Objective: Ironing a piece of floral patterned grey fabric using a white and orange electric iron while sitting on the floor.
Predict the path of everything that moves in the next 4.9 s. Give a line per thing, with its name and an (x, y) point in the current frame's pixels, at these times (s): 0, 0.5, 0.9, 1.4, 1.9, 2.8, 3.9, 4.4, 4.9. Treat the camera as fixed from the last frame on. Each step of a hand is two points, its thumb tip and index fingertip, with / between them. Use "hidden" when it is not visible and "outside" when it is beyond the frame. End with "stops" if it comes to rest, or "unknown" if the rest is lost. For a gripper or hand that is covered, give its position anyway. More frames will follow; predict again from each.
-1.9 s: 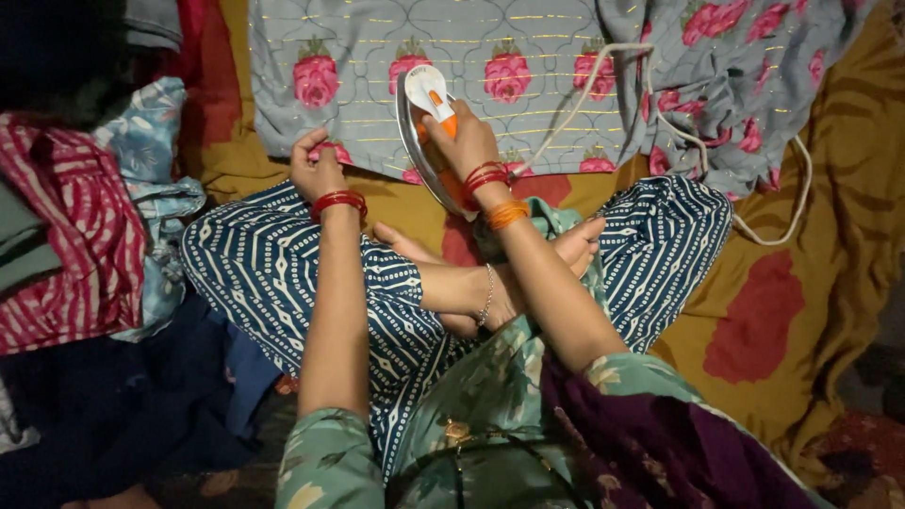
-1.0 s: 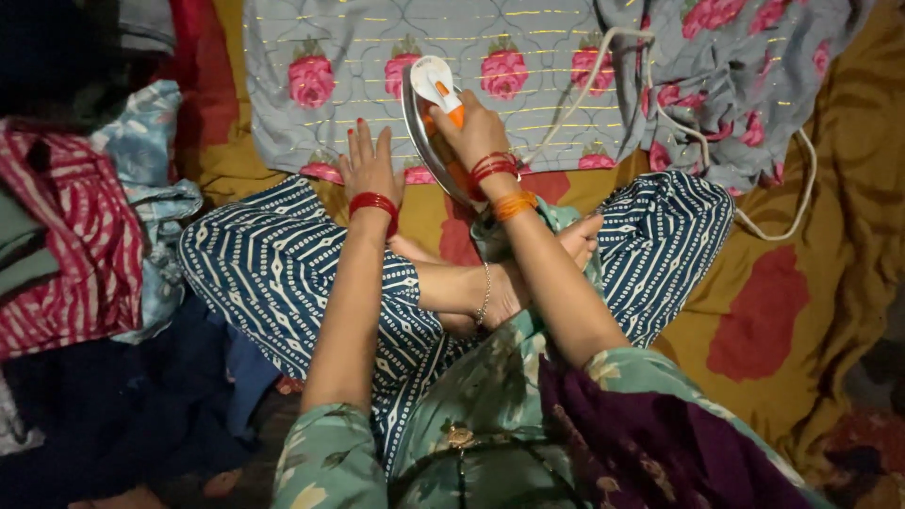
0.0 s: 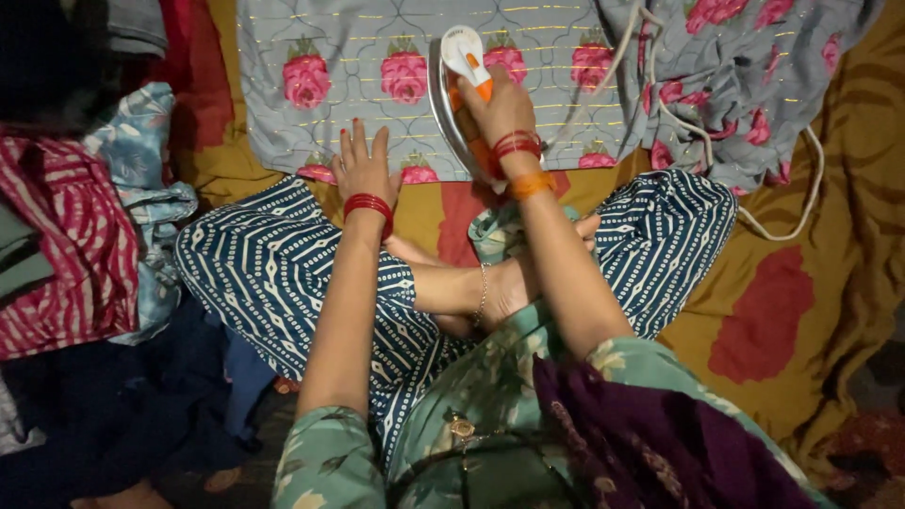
white and orange electric iron: (474, 102) (505, 113) (505, 87) (536, 84) (563, 62) (609, 54) (620, 81) (588, 111) (592, 75)
left hand: (398, 177)/(382, 127) (408, 171)/(396, 127) (439, 155)/(421, 110) (437, 157)/(422, 114) (436, 161)/(422, 118) (438, 160)/(423, 118) (436, 163)/(422, 120) (443, 164)/(432, 122) (447, 163)/(436, 121)
right hand: (461, 80)/(487, 77) (495, 89)/(524, 72) (498, 64)/(524, 56) (531, 60)/(559, 64) (562, 30)/(587, 35) (612, 16)/(632, 19) (624, 49)/(643, 54) (587, 89)/(612, 83) (592, 63)/(620, 51)

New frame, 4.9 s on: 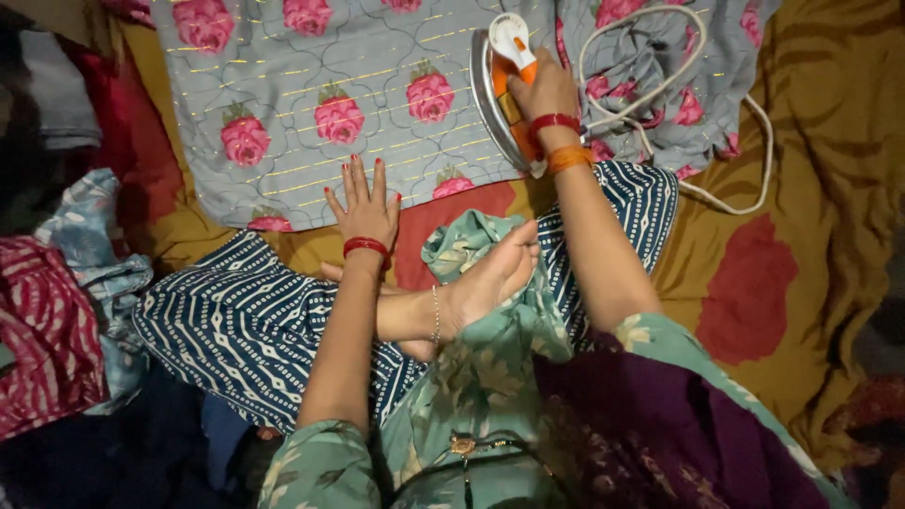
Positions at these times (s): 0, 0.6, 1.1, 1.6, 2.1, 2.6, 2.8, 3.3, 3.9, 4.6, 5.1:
white and orange electric iron: (515, 88) (495, 103) (481, 116) (464, 95) (453, 130) (432, 97) (432, 106) (415, 127) (408, 136) (376, 110) (364, 151)
left hand: (397, 197)/(378, 159) (398, 197)/(380, 160) (398, 196)/(381, 159) (399, 196)/(379, 158) (393, 192)/(364, 157) (391, 191)/(361, 156) (391, 192)/(363, 156) (379, 188)/(347, 156) (377, 194)/(335, 147) (372, 196)/(321, 147) (346, 207)/(298, 149)
right hand: (512, 77)/(536, 60) (499, 94)/(516, 75) (491, 112)/(501, 85) (471, 89)/(482, 70) (460, 128)/(467, 103) (437, 94)/(444, 71) (437, 104)/(444, 79) (423, 129)/(429, 103) (415, 137)/(421, 111) (384, 109)/(387, 82) (377, 151)/(379, 125)

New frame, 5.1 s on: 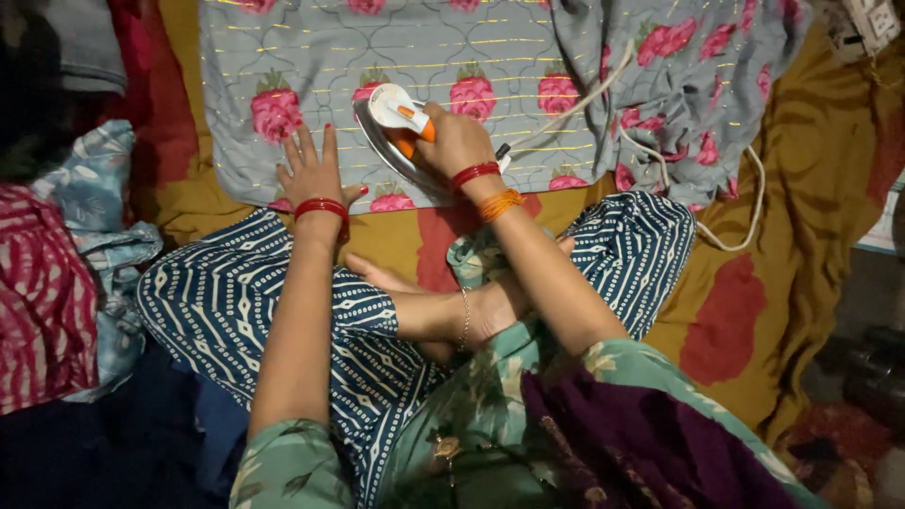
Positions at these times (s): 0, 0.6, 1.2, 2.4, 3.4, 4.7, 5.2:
white and orange electric iron: (404, 139) (396, 134) (383, 117) (399, 156) (439, 139) (508, 97) (536, 125)
left hand: (364, 193)/(327, 125) (364, 186)/(314, 123) (361, 190)/(314, 127) (362, 190)/(315, 128) (364, 191)/(318, 131) (361, 191)/(318, 134) (380, 185)/(353, 136)
right hand: (418, 141)/(424, 115) (410, 137)/(415, 111) (392, 116)/(399, 94) (409, 155)/(415, 130) (443, 138)/(451, 113) (512, 88)/(526, 70) (541, 117)/(558, 101)

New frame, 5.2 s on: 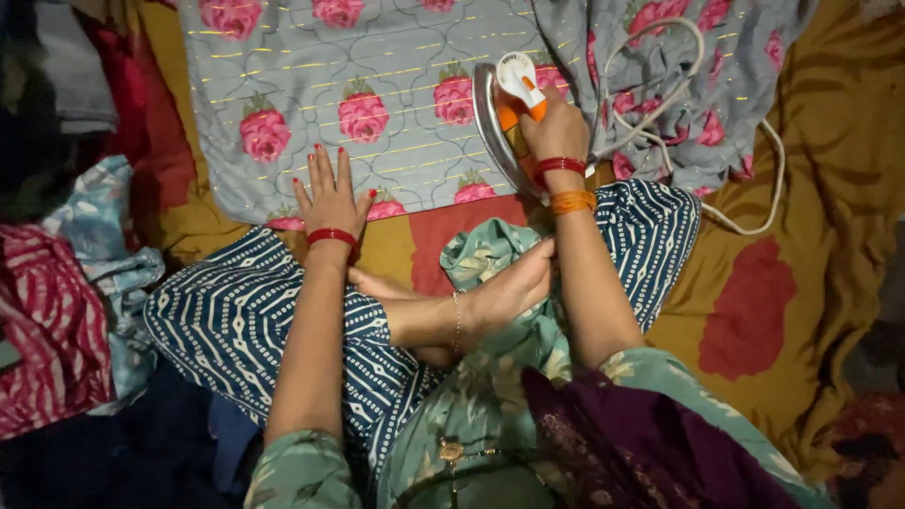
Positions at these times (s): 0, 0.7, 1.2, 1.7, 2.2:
white and orange electric iron: (520, 123) (530, 101) (514, 140) (558, 66) (676, 65)
grey fabric with pink roses: (486, 95) (486, 95) (486, 95) (487, 97) (545, 96)
left hand: (372, 195)/(341, 149) (391, 202)/(362, 153) (445, 214)/(431, 166) (470, 177)/(467, 161) (518, 86)/(504, 90)
right hand: (525, 114)/(542, 96) (540, 92)/(554, 71) (517, 137)/(530, 116) (578, 71)/(592, 52) (704, 48)/(729, 46)

